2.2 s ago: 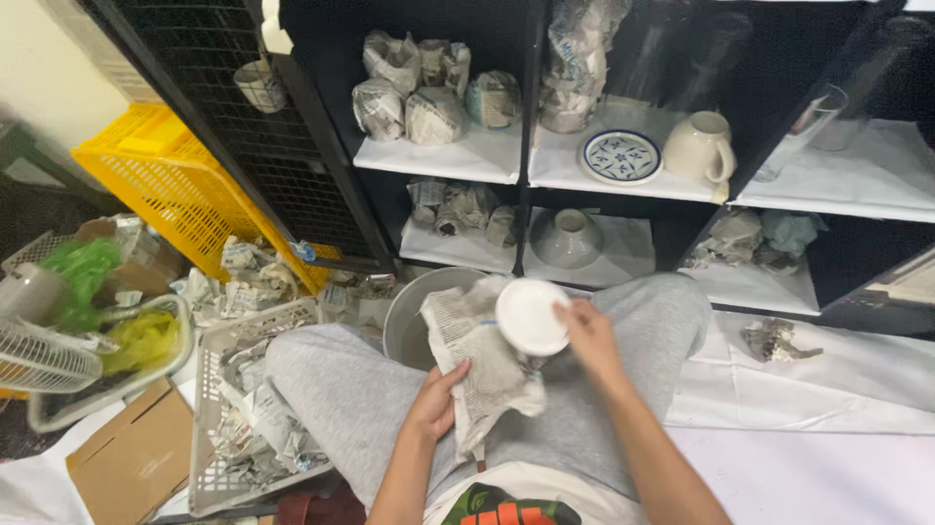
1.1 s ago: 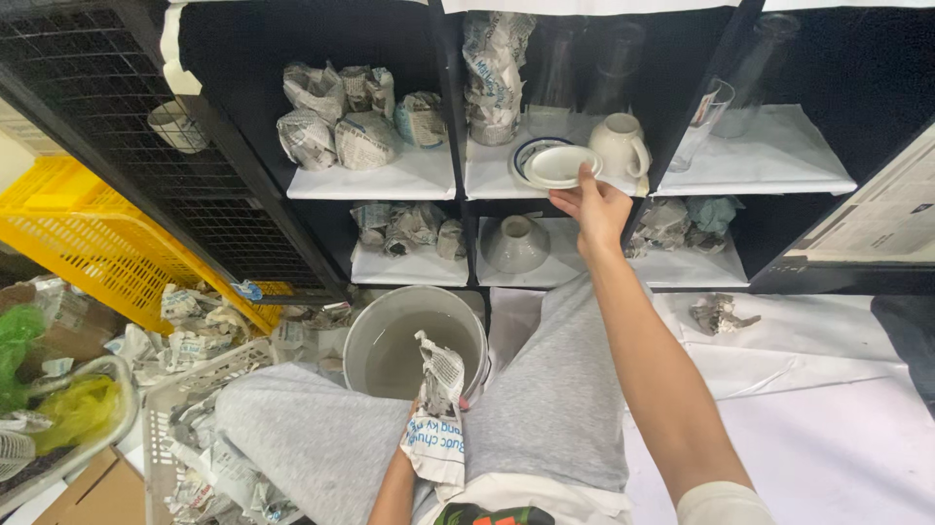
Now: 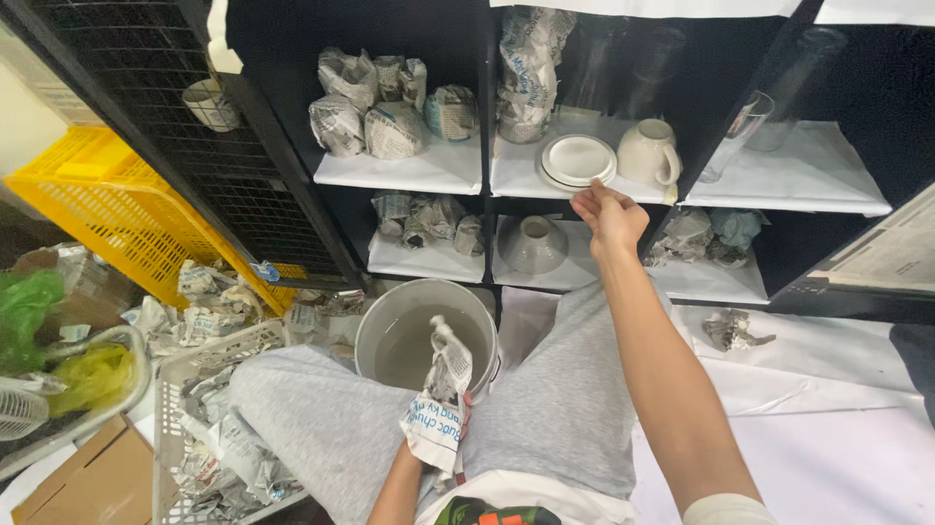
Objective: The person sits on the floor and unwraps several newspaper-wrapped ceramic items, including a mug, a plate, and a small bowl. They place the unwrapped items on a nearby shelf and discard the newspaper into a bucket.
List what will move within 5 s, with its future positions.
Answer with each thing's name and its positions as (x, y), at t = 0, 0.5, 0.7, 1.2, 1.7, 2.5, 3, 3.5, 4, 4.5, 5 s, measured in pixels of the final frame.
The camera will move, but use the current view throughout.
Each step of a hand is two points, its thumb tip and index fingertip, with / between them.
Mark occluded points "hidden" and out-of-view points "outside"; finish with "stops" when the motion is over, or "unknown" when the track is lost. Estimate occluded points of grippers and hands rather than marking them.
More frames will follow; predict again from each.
newspaper sheet with blue lettering: (441, 401) (449, 369) (446, 376) (463, 361) (447, 342) (453, 345) (441, 337) (454, 355) (473, 372) (469, 378) (455, 369)
left hand: (456, 389)/(458, 377) (465, 389)/(445, 358) (449, 385)/(436, 357) (416, 380)/(420, 342) (428, 377)/(425, 362) (421, 371)/(427, 358) (403, 359)/(385, 342) (426, 370)/(410, 347) (432, 372)/(431, 352) (445, 383)/(448, 361) (444, 386)/(431, 342)
right hand: (599, 180)/(599, 189) (454, 348)/(459, 311) (464, 380)/(456, 350) (493, 347)/(484, 335) (503, 345)/(475, 343) (488, 345)/(499, 323) (485, 353)/(484, 333) (487, 350)/(487, 334) (489, 333)/(492, 326) (472, 358)/(476, 317) (465, 384)/(459, 349)

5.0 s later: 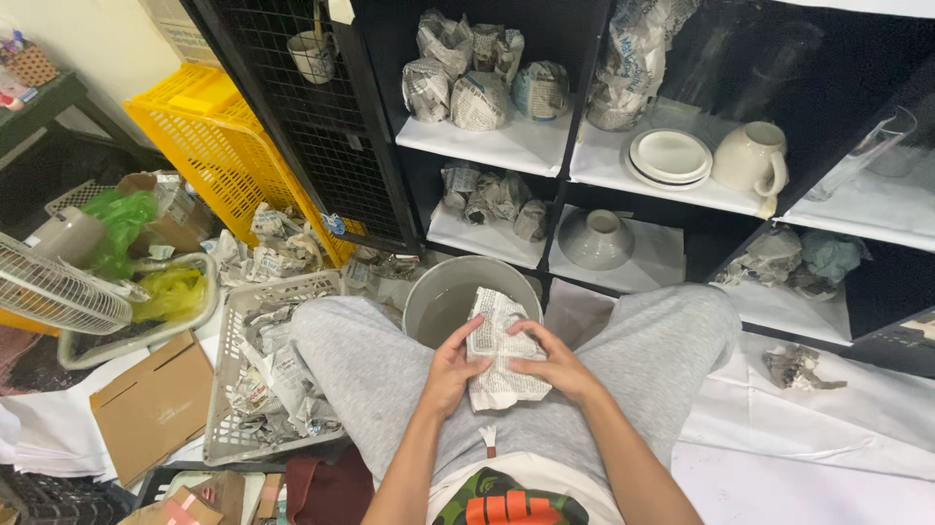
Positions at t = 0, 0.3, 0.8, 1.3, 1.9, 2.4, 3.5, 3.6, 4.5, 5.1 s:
newspaper sheet with blue lettering: (503, 350) (497, 347) (508, 360) (513, 372) (496, 348) (490, 355) (223, 420) (196, 417) (240, 404) (240, 404)
left hand: (490, 364)/(483, 320) (487, 356)/(472, 317) (483, 358)/(481, 350) (504, 379)/(514, 365) (493, 365)/(488, 335) (479, 344)/(482, 344) (279, 441)/(268, 419) (279, 440)/(252, 420) (308, 419)/(284, 423) (271, 363)/(270, 366)
right hand: (511, 367)/(510, 332) (513, 371)/(511, 326) (523, 344)/(520, 336) (514, 352)/(521, 320) (506, 367)/(500, 340) (506, 348)/(506, 335) (302, 462)/(294, 450) (299, 460)/(292, 449) (304, 455)/(297, 447) (411, 344)/(404, 342)

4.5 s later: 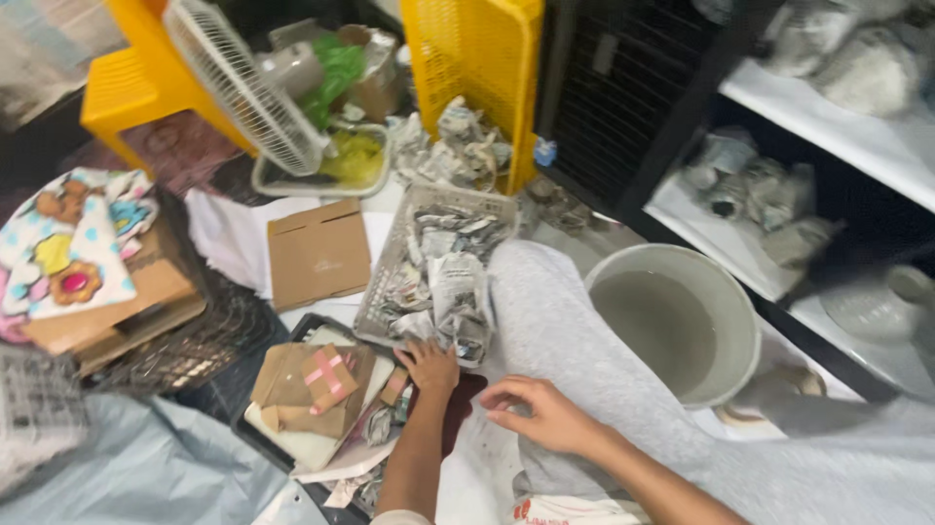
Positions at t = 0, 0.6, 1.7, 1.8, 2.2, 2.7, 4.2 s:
newspaper-wrapped cup: (801, 39) (801, 39) (811, 33) (807, 34) (786, 38) (779, 53) (695, 397)
left hand: (453, 345)/(429, 336) (456, 287)/(451, 288) (673, 344)/(678, 334) (670, 345)/(674, 336) (671, 353)/(674, 344) (664, 362)/(669, 351) (687, 353)/(697, 356)
right hand: (493, 418)/(484, 403) (634, 353)/(621, 344) (809, 70)/outside (796, 66)/outside (780, 69)/(880, 5) (781, 67)/(864, 23) (763, 415)/(709, 401)

